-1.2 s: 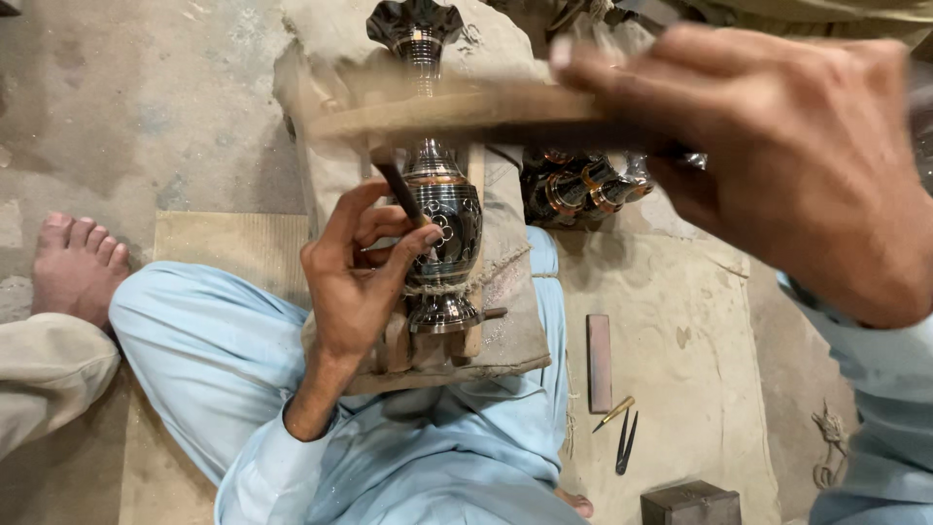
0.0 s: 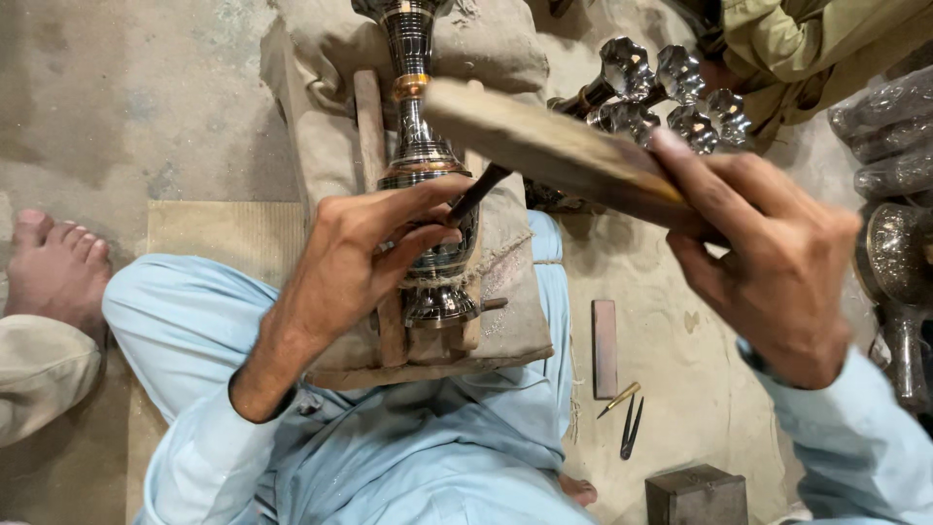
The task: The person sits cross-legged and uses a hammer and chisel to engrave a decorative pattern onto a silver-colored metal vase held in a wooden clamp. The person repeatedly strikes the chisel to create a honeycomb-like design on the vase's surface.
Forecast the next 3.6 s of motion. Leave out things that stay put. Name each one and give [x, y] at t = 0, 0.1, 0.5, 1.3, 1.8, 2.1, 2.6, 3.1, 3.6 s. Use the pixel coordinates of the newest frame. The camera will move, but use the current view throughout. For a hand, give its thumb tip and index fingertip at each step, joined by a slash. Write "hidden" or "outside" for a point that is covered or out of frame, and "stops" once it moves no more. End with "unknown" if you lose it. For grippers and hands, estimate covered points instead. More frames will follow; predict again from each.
flat wooden mallet stick: [590, 163] [618, 144] [638, 226] [620, 261] [589, 258] [637, 242] [726, 133] [643, 110] [575, 109]
dark metal chisel: [469, 200] [472, 201] [495, 235] [502, 260] [507, 231] [506, 232] [474, 193] [450, 188] [417, 199]
left hand: [443, 230]/[465, 168] [445, 233]/[469, 174] [450, 249]/[503, 218] [459, 246]/[516, 238] [464, 254]/[517, 212] [469, 249]/[518, 209] [449, 227]/[473, 171] [439, 229]/[441, 166] [437, 231]/[405, 170]
right hand: [675, 213]/[676, 130] [672, 223]/[675, 142] [656, 256]/[678, 215] [638, 282]/[657, 250] [613, 283]/[616, 235] [644, 259]/[677, 228] [687, 214]/[706, 144] [693, 192]/[672, 95] [686, 168]/[660, 89]

